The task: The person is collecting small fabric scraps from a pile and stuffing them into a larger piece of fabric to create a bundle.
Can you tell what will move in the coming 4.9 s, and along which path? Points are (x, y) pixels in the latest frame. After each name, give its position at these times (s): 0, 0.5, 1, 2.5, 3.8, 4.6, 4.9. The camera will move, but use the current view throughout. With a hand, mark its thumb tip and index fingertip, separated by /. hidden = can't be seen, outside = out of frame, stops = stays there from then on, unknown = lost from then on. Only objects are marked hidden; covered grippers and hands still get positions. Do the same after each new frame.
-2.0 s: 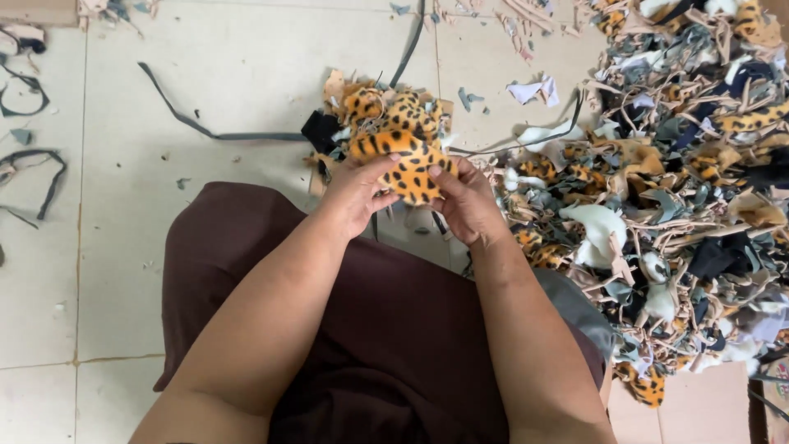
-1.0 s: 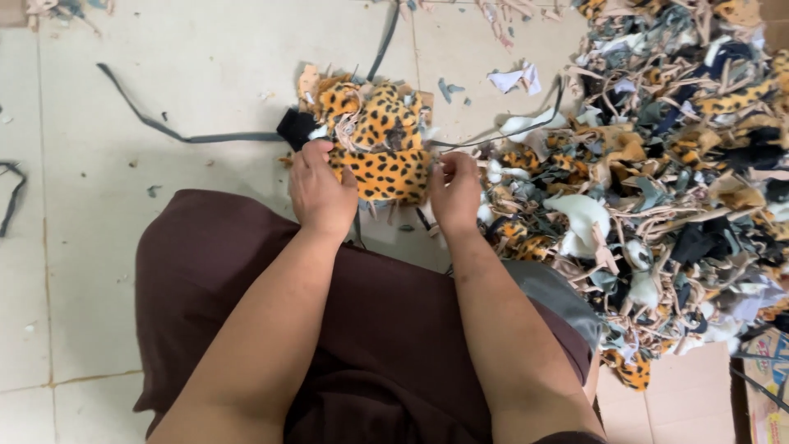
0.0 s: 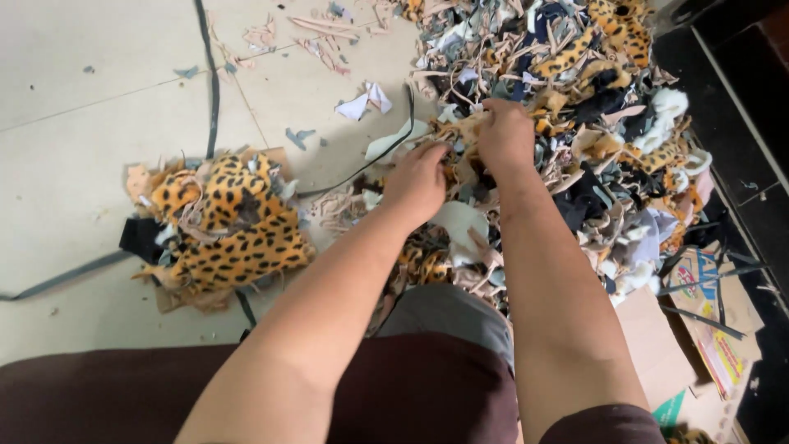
long orange leopard-print strip: (466, 131) (505, 122) (546, 149) (181, 255) (151, 227) (145, 172) (124, 147)
left hand: (438, 167)/(449, 150) (437, 171)/(445, 156) (500, 155)/(522, 125) (145, 231)/(194, 238) (139, 238)/(166, 234) (165, 241)/(122, 174) (114, 189)/(100, 161)
right hand: (491, 121)/(482, 106) (522, 126)/(531, 109) (557, 181)/(577, 145) (216, 262)/(156, 214) (181, 242)/(149, 202) (132, 152)/(152, 146) (132, 138)/(154, 127)

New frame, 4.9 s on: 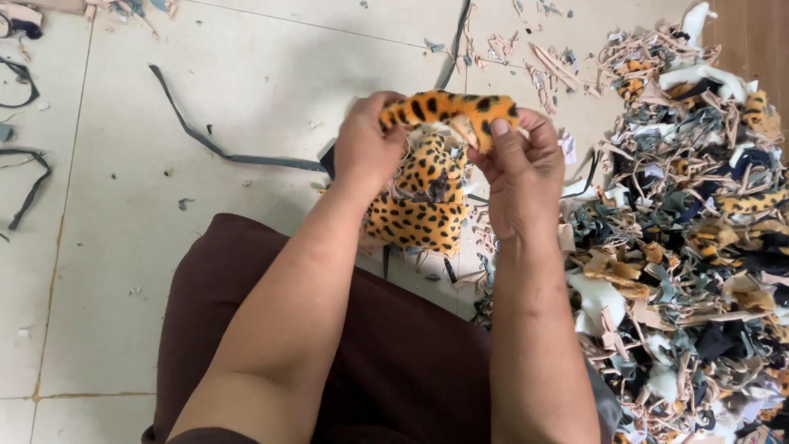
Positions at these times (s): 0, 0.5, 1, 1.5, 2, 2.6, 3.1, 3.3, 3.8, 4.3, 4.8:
long orange leopard-print strip: (446, 109) (430, 140) stops
small tan-backed fur scrap: hidden hidden hidden hidden hidden hidden hidden hidden hidden (594, 266) (555, 242)
heap of mixed fabric scraps: (678, 241) (678, 241) (678, 241) (678, 241) (678, 241) (678, 241) (678, 241) (681, 282) (668, 282) (669, 259) (669, 259)
left hand: (401, 131)/(403, 104) (386, 133)/(379, 133) (392, 140)/(383, 134) (367, 120)/(378, 103) (417, 150)/(402, 122) (429, 179)/(420, 146) (484, 207)/(499, 174) (516, 275)/(535, 269) (548, 266)/(546, 262) (627, 263)/(613, 260) (540, 274)/(535, 268)
right hand: (503, 119)/(510, 116) (475, 151)/(479, 149) (470, 151)/(474, 150) (489, 160)/(490, 136) (427, 171)/(449, 147) (429, 198)/(444, 165) (498, 262)/(495, 229) (582, 298)/(572, 286) (614, 302)/(610, 278) (666, 302)/(653, 273) (583, 259)/(580, 256)

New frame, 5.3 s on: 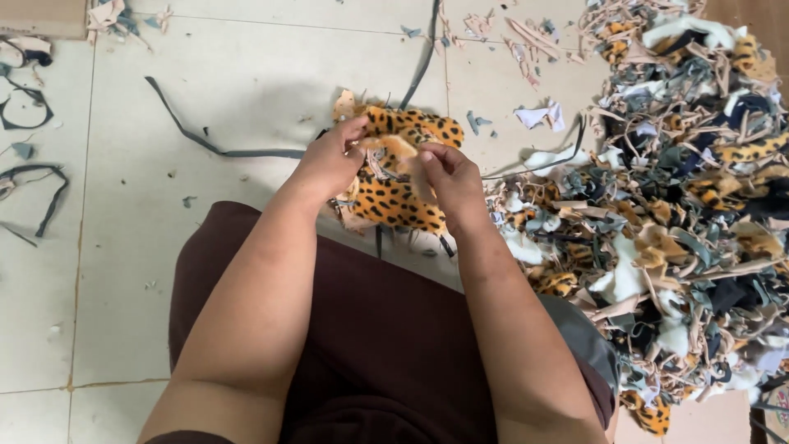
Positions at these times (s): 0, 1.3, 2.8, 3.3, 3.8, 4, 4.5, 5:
narrow leopard-print scrap: hidden (584, 256) (349, 151) (347, 158) stops
small leopard-print scrap: hidden hidden hidden hidden hidden hidden (554, 203) (605, 194)
left hand: (366, 158)/(368, 124) (498, 244)/(518, 232) (349, 118)/(345, 112) (376, 125)/(373, 97) (401, 160)/(398, 130) (436, 157)/(423, 112) (531, 218)/(551, 198) (580, 222)/(582, 213)
right hand: (423, 152)/(421, 148) (586, 251)/(589, 244) (350, 194)/(354, 185) (389, 176)/(386, 163) (396, 176)/(407, 146) (422, 185)/(432, 147) (546, 214)/(547, 206) (611, 201)/(612, 204)

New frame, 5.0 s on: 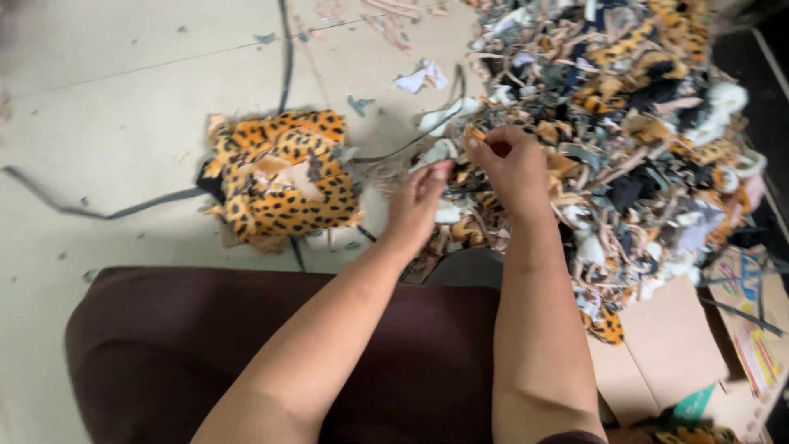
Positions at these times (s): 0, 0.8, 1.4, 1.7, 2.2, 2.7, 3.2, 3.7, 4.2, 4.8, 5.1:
small leopard-print scrap: (476, 136) (321, 155) (327, 162) (327, 162) hidden hidden hidden hidden hidden hidden hidden
heap of mixed fabric scraps: (604, 148) (604, 148) (605, 160) (580, 154) (572, 177) (580, 189) (586, 168) (562, 178) (555, 190) (576, 165) (582, 157)
left hand: (445, 171)/(452, 162) (278, 158)/(277, 138) (409, 198)/(416, 170) (526, 208)/(530, 187) (633, 148)/(610, 96) (611, 161)/(611, 120) (662, 163)/(653, 130) (670, 194)/(668, 157) (605, 180)/(607, 168) (615, 195)/(611, 178) (598, 209)/(582, 183)
right hand: (475, 141)/(483, 143) (332, 152)/(330, 143) (526, 153)/(543, 127) (534, 240)/(551, 224) (722, 147)/(751, 160) (750, 163)/outside (559, 207)/(595, 154) (660, 194)/(726, 180) (688, 187)/(735, 173) (551, 235)/(587, 194) (551, 245)/(579, 201)

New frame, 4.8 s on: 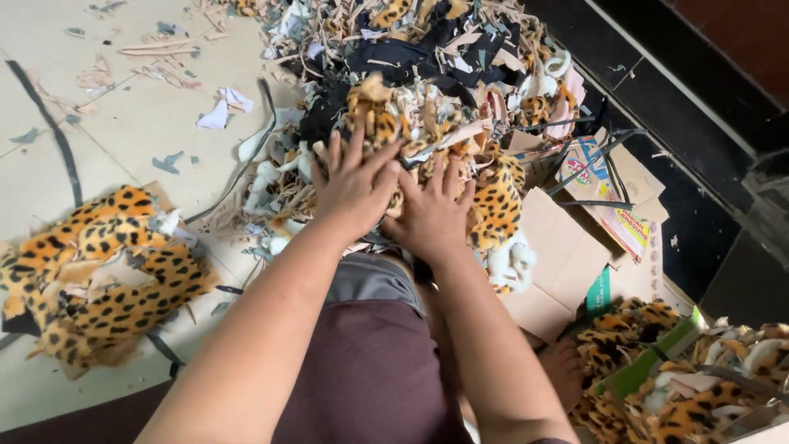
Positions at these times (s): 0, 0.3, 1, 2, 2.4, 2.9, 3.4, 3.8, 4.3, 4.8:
pale leopard-print strip: (497, 197) (497, 197) (465, 173) (119, 262) (97, 291) (51, 289) (44, 289) (24, 302) (32, 288) (48, 287)
heap of mixed fabric scraps: (419, 130) (420, 121) (416, 102) stops
left hand: (394, 166)/(399, 145) (395, 182)/(384, 159) (396, 224)/(406, 197) (129, 261)/(161, 237) (110, 292)/(148, 282) (59, 319)/(90, 315) (58, 334)/(55, 326) outside outside (90, 297)/(56, 269)
right hand: (379, 221)/(393, 167) (379, 231)/(389, 177) (467, 192)/(481, 184) (189, 277)/(172, 252) (62, 271)/(89, 299) outside/(8, 285) (7, 269)/(18, 257) (25, 243)/(10, 237) (62, 292)/(34, 282) (101, 295)/(75, 276)

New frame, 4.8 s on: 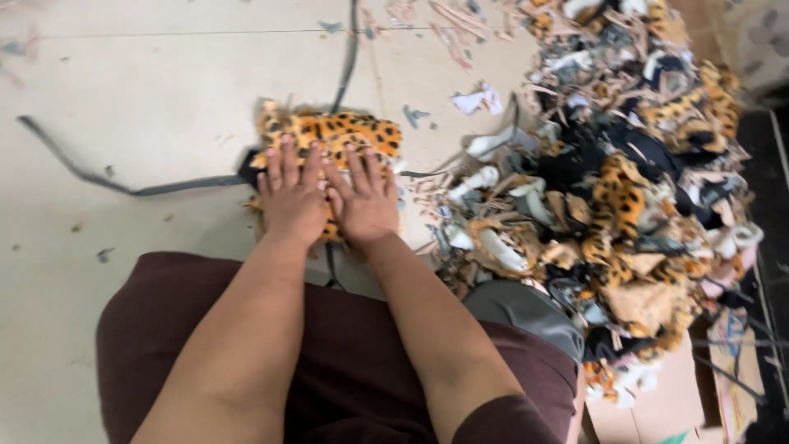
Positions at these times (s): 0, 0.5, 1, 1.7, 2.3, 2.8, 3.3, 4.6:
thin ragged leopard-print scrap: hidden hidden (722, 202) (759, 215) (427, 165) (395, 161) (389, 164) (381, 147)
left hand: (323, 186)/(315, 148) (418, 186)/(429, 149) (639, 234)/(658, 227) (697, 255)/(701, 259) (441, 172)/(452, 144) (380, 184)/(378, 175) (365, 163)/(363, 158) (365, 140)/(368, 146)
right hand: (330, 189)/(323, 162) (486, 192)/(489, 159) (726, 213)/(711, 212) outside/(778, 219) (484, 181)/(456, 175) (408, 137)/(398, 134) (427, 150)/(429, 129) (403, 142)/(405, 130)

